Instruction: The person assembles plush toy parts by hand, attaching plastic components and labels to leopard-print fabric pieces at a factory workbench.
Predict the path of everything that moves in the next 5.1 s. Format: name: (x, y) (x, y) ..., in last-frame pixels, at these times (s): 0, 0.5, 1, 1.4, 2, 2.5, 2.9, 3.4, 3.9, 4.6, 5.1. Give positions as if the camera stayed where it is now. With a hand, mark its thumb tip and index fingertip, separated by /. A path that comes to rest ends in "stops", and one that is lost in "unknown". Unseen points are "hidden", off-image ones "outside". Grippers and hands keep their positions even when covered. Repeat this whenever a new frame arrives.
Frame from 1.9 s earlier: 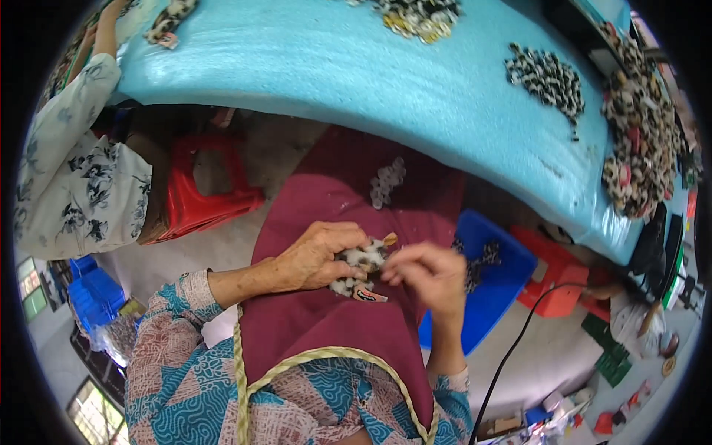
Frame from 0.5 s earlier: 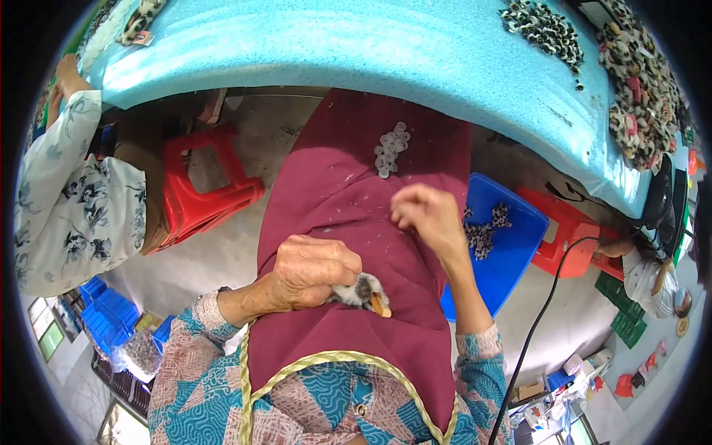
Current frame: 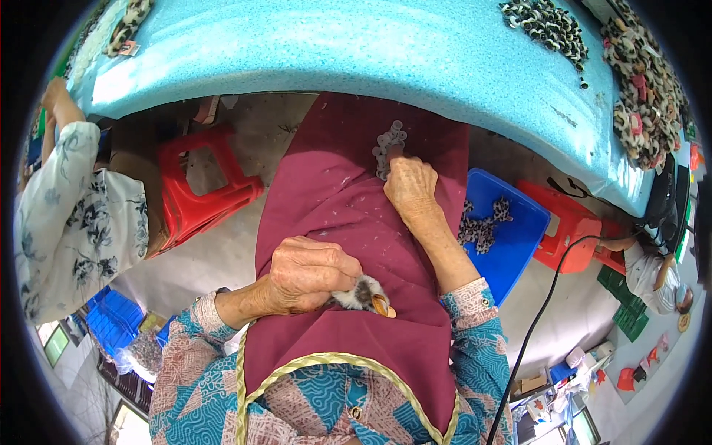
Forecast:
leopard-print plush toy with tag: (358, 294) (363, 285) (361, 281) (365, 273) (351, 266) (368, 255) (390, 242) (456, 243) hidden hidden hidden
leopard-print plush toy with pink patch: hidden hidden hidden hidden hidden hidden hidden (612, 121) (612, 121) (499, 166) (415, 199)
small clear plastic washer: hidden (363, 239) (358, 253) (362, 249) hidden hidden hidden hidden hidden hidden hidden
left hand: (333, 286)/(345, 283) (332, 283)/(348, 279) (339, 270)/(355, 266) (338, 262)/(359, 253) (332, 265)/(355, 243) (367, 253)/(373, 234) (375, 236)/(398, 216) (406, 227)/(411, 213) (417, 193)/(414, 196) (499, 233)/(506, 180) (437, 187)/(433, 175)
right hand: (392, 173)/(396, 166) (372, 228)/(359, 232) (369, 251)/(357, 251) (373, 252)/(362, 248) (369, 283)/(372, 263) (389, 259)/(398, 249) (401, 201)/(408, 197) (483, 241)/(488, 238) (613, 144)/(621, 143) (505, 196)/(532, 186) (443, 209)/(441, 161)

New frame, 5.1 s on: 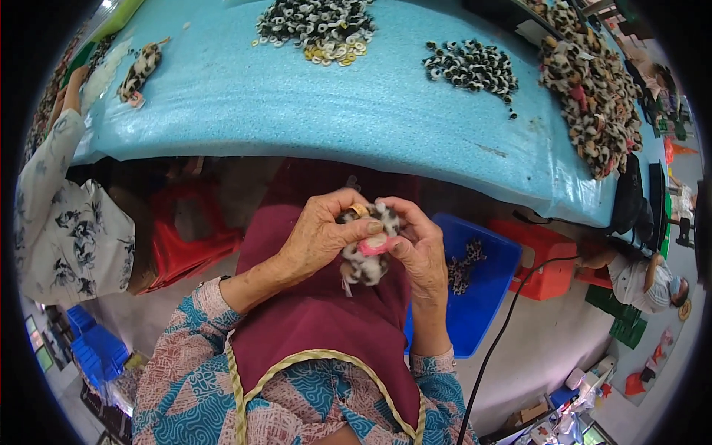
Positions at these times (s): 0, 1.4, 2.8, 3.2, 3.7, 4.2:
leopard-print plush toy with pink patch: (367, 243) (350, 264) (346, 256) (355, 254) (340, 249) (332, 252)
left hand: (377, 229)/(375, 219) (340, 252)/(337, 263) (340, 249)/(334, 251) (343, 255)/(339, 250) (341, 234)/(344, 227) (339, 244)/(341, 233)
right hand: (380, 245)/(381, 206) (352, 261)/(359, 246) (342, 250)/(350, 239) (344, 253)/(348, 247) (367, 251)/(372, 243) (348, 261)/(352, 262)

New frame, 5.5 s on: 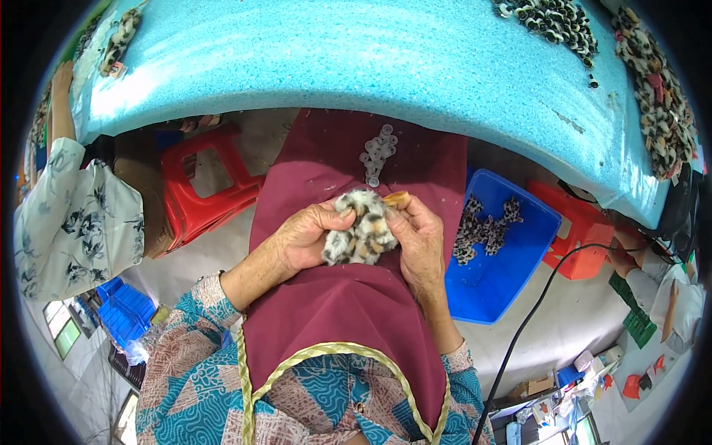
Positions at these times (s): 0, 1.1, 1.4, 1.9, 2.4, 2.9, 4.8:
leopard-print plush toy with pink patch: (360, 228) (358, 236) (359, 235) (370, 235) (371, 247) (373, 236) (372, 226)
left hand: (350, 214)/(376, 206) (355, 224)/(375, 215) (351, 219)/(374, 208) (368, 225)/(384, 209) (364, 243)/(382, 232) (370, 226)/(385, 215) (370, 204)/(384, 206)
right hand: (385, 213)/(382, 204) (389, 207)/(391, 203) (394, 206)/(394, 207) (403, 204)/(403, 205) (395, 210)/(395, 213) (399, 208)/(401, 217) (607, 131)/(611, 121)

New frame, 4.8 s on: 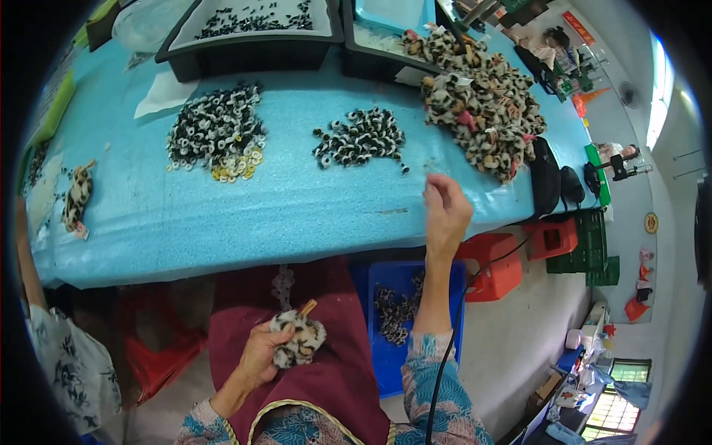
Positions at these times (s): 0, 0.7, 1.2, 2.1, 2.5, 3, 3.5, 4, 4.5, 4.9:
leopard-print plush toy with pink patch: (297, 338) (282, 322) (281, 327) (302, 350) (309, 355) (287, 378) (285, 383) (295, 384) (285, 374) (289, 372)
black plastic toy eye: (405, 169) (357, 271) (293, 326) hidden hidden hidden hidden hidden hidden hidden
left hand: (289, 323)/(300, 321) (270, 306)/(283, 305) (279, 316)/(284, 313) (302, 361)/(299, 344) (304, 366)/(305, 346) (293, 376)/(288, 360) (286, 388)/(280, 377) (293, 389)/(290, 381) (282, 378)/(281, 368) (278, 373)/(281, 365)
right hand: (432, 187)/(432, 178) (362, 269)/(359, 260) (297, 328)/(294, 320) (313, 352)/(309, 348) (319, 332)/(309, 324) (303, 374)/(303, 367) (298, 385)/(302, 379) (294, 308)/(298, 304) (283, 351)/(278, 331) (291, 356)/(287, 332)

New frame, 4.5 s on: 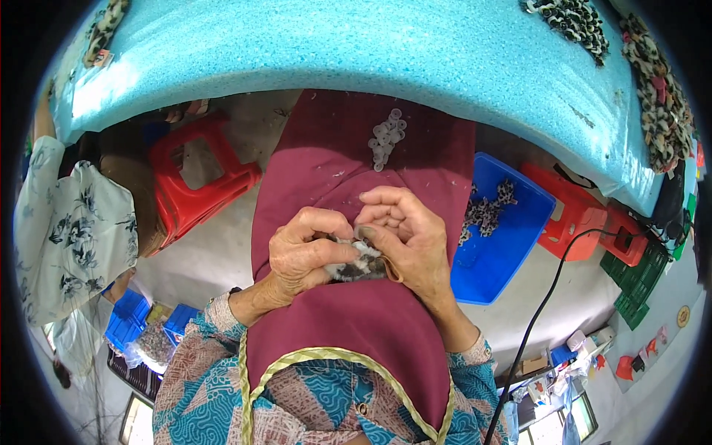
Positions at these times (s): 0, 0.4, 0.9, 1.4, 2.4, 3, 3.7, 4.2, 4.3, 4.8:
leopard-print plush toy with pink patch: (356, 261) (361, 259) (349, 242) (346, 247) (360, 239) (384, 219) (384, 219) (371, 209) (373, 205) (362, 190)
black plastic toy eye: hidden hidden hidden hidden hidden (378, 214) (383, 203) (365, 187) (368, 183) (357, 167)
left hand: (349, 264)/(354, 254) (345, 255)/(357, 249) (346, 238)/(362, 217) (346, 245)/(354, 230) (362, 236)/(365, 215) (396, 231)/(406, 207) (400, 224)/(408, 201) (384, 210)/(395, 186) (384, 206)/(396, 182) (374, 187)/(385, 164)
right hand: (364, 228)/(367, 198) (371, 237)/(378, 202) (373, 229)/(379, 211) (356, 256)/(371, 248) (395, 233)/(391, 220) (413, 183)/(423, 169) (422, 191)/(417, 171) (480, 189)/(487, 181) (559, 141)/(561, 134) (555, 50)/(563, 36)

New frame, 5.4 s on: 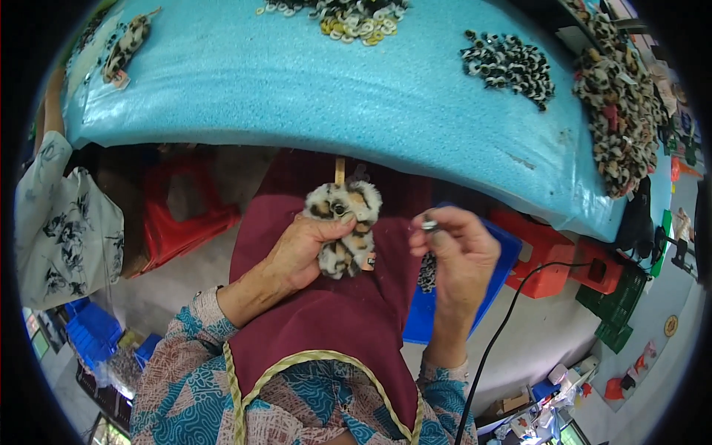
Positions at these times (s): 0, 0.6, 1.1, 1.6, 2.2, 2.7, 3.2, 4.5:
leopard-print plush toy with pink patch: (343, 226) (349, 234) (343, 233) (348, 261) (321, 261) (316, 264) (327, 271) (324, 319)
black plastic toy eye: (338, 208) (349, 226) hidden hidden hidden hidden hidden hidden
black plastic toy eye: (428, 225) (373, 238) hidden hidden hidden hidden hidden hidden
left hand: (350, 217)/(362, 208) (359, 233)/(363, 220) (370, 262)/(353, 239) (370, 264)/(365, 248) (340, 257)/(339, 246) (334, 256)/(331, 245) (338, 275)/(337, 264) (318, 317)/(332, 307)
right hand: (434, 230)/(435, 212) (377, 243)/(376, 232) (358, 246)/(358, 241) (375, 242)/(369, 228) (344, 256)/(345, 238) (334, 258)/(336, 241) (344, 268)/(345, 261) (350, 308)/(366, 306)

